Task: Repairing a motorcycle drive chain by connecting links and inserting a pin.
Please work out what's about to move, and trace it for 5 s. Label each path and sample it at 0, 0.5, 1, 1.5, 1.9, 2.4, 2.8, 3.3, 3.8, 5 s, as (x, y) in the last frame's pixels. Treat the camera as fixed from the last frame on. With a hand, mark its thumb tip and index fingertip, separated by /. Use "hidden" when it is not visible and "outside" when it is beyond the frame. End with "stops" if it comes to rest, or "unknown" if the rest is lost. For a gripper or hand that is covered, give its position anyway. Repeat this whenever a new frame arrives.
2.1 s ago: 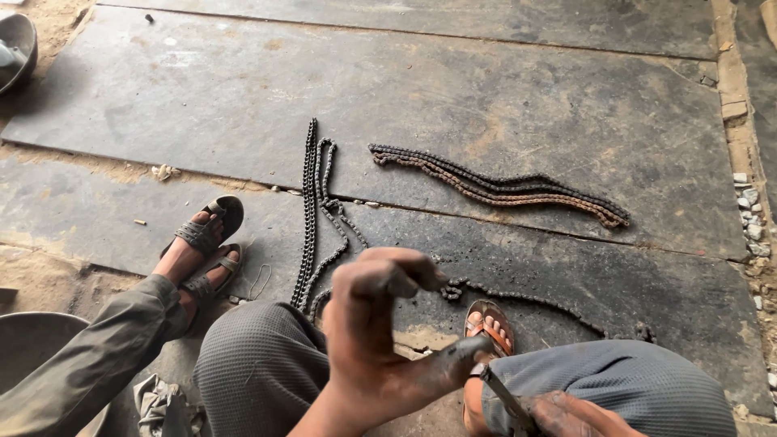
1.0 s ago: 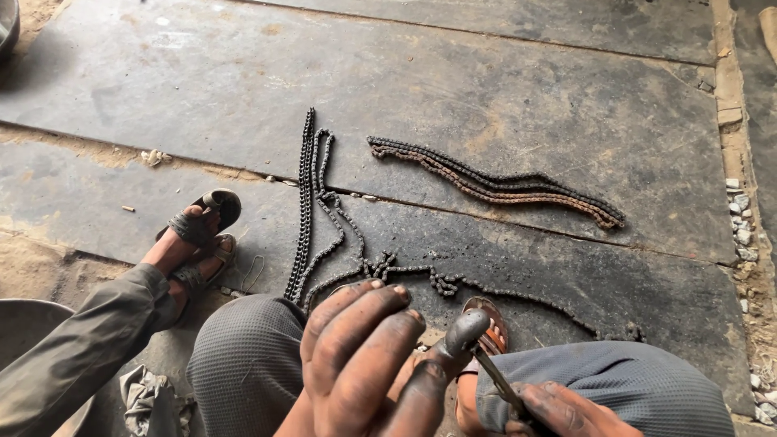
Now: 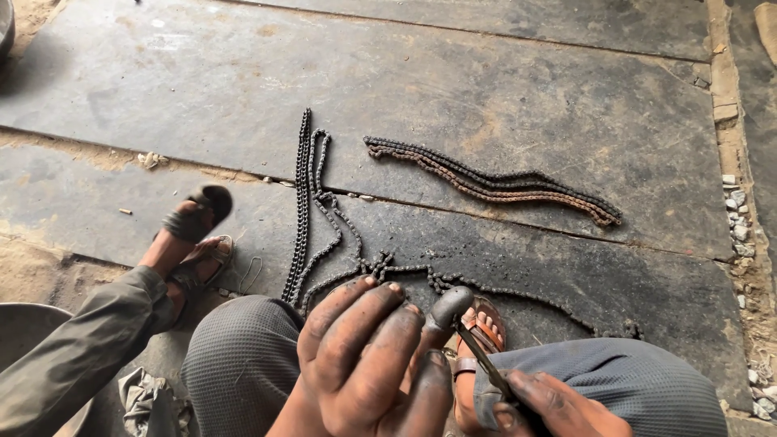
flat-head screwdriver: (500, 381) (500, 379) (510, 379) (502, 383) (501, 381) (501, 372) (502, 375) (503, 362) (503, 352) (497, 367)
left hand: (442, 329)/(439, 343) (446, 310)/(433, 357) (447, 320)/(446, 348) (463, 382)/(458, 299) (459, 367)/(452, 311) (447, 348)/(441, 311) (445, 349)/(444, 320) (454, 338)/(440, 319) (454, 325)/(442, 306) (420, 303)/(419, 289)
right hand: (516, 405)/(519, 372) (512, 397)/(513, 370) (515, 399)/(521, 369) (514, 409)/(521, 372) (510, 406)/(519, 369) (500, 389)/(508, 371) (493, 385)/(502, 375) unknown

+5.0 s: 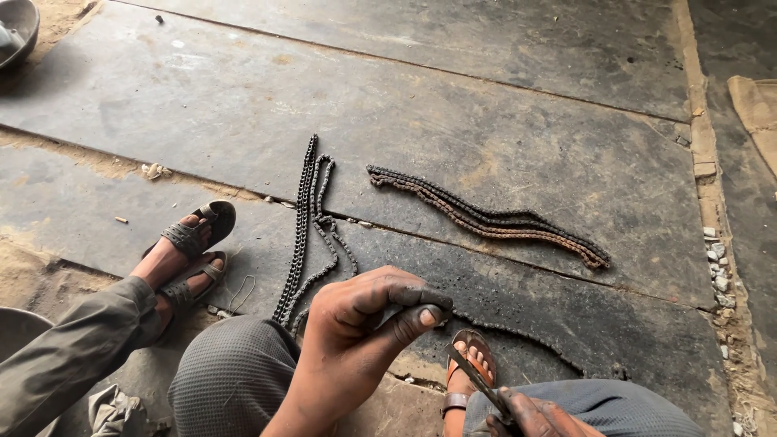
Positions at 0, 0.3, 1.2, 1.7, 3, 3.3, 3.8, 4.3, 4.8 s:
flat-head screwdriver: (490, 393) (493, 394) (743, 426) (583, 433) (522, 367) (518, 357) (518, 355) (516, 354) (522, 329)
greasy grey drive chain: (456, 314) (456, 314) (456, 314) (456, 314) (519, 262) (534, 256) (532, 256) (530, 254) (524, 248)
left hand: (436, 320)/(435, 307) (421, 300)/(416, 314) (463, 348)/(424, 353) (470, 353)/(490, 343) (489, 317)/(494, 306) (503, 316)/(513, 308) (511, 319)/(512, 309) (510, 318)/(512, 310) (505, 315)/(512, 308)
right hand: (508, 414)/(519, 387) (519, 414)/(519, 390) (722, 404)/(731, 399) outside (518, 377)/(527, 372) (513, 367)/(519, 360) (513, 363)/(519, 357) (512, 361)/(513, 357) (518, 341)/(515, 338)

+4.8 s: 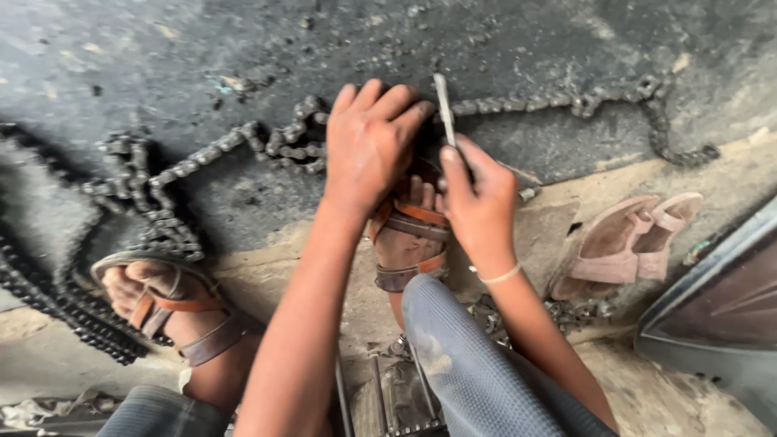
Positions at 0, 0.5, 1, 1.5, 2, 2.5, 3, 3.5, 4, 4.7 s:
flat-head screwdriver: (450, 135) (451, 178) (450, 168) (475, 145) (454, 171) (455, 171) (454, 170) (461, 138) (447, 177) (447, 165)
right hand: (447, 164)/(441, 152) (446, 198)/(443, 182) (442, 188)/(438, 177) (471, 158)/(460, 148) (449, 192)/(450, 176) (452, 189)/(455, 173) (449, 186)/(451, 173) (455, 156)/(452, 147) (446, 196)/(447, 184) (442, 177)/(434, 170)

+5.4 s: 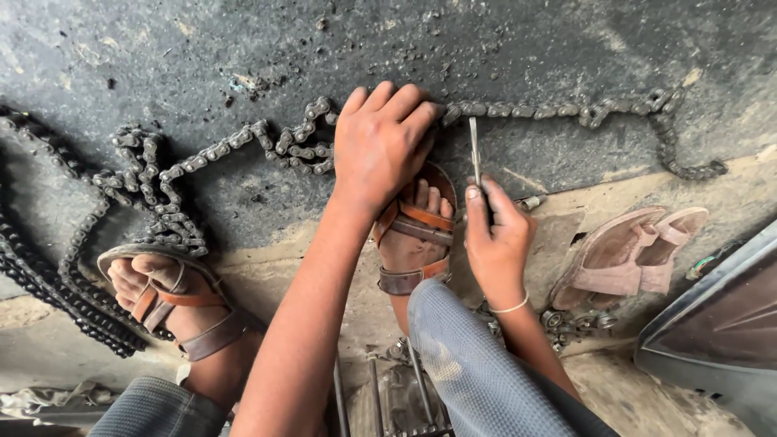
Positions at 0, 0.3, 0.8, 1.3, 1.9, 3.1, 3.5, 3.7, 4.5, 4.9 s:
flat-head screwdriver: (477, 174) (480, 171) (480, 168) (496, 101) (482, 165) (476, 169) (477, 144) (495, 148) (480, 172) (472, 172)
left hand: (430, 132)/(431, 113) (430, 132)/(432, 112) (428, 135)/(431, 114) (426, 132)/(430, 116) (454, 126)/(454, 86) (454, 123)/(454, 94) (453, 124)/(450, 101) stops
right hand: (473, 191)/(474, 179) (474, 187)/(477, 174) (474, 186)/(475, 174) (490, 127)/(486, 121) (479, 185)/(486, 170) (470, 186)/(478, 170) (472, 157)/(477, 141) (483, 166)/(480, 152) (470, 192)/(471, 177) (465, 190)/(461, 178)

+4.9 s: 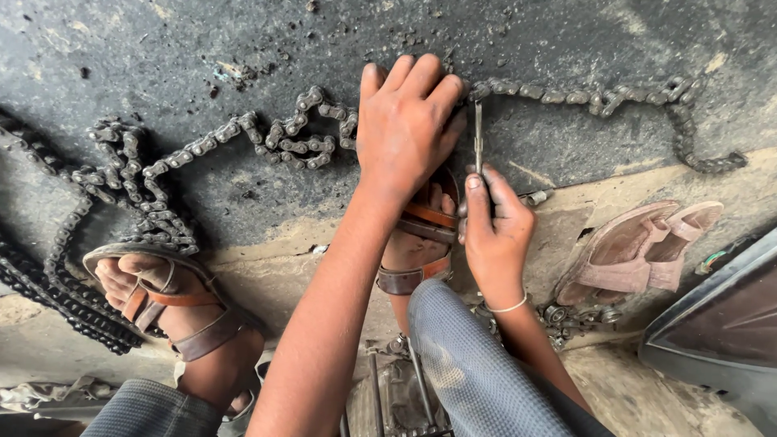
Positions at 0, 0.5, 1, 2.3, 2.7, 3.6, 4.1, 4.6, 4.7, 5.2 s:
flat-head screwdriver: (478, 163) (476, 156) (487, 157) (497, 174) (487, 159) (486, 155) (497, 156) (492, 153) (495, 153) (500, 152)
right hand: (471, 182)/(467, 168) (465, 174)/(456, 165) (477, 181)/(473, 168) (489, 191)/(478, 180) (479, 180)/(472, 168) (490, 168)/(475, 162) (488, 177)/(485, 163) (488, 172)/(495, 157) (489, 169)/(496, 154) (495, 170)/(498, 155)

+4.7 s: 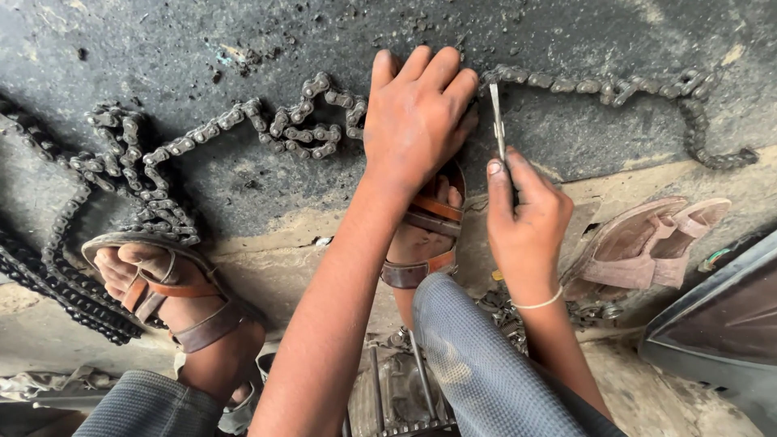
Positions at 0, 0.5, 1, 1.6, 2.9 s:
flat-head screwdriver: (501, 146) (507, 145) (510, 139) (499, 157) (523, 153)
left hand: (468, 117)/(465, 85) (467, 120)/(465, 87) (467, 118)/(464, 85) (471, 113)/(460, 83) (486, 122)/(477, 69)
right hand: (496, 162)/(503, 147) (502, 163)/(504, 148) (506, 162)/(515, 144) (497, 180)/(507, 161) (514, 177)/(511, 164)

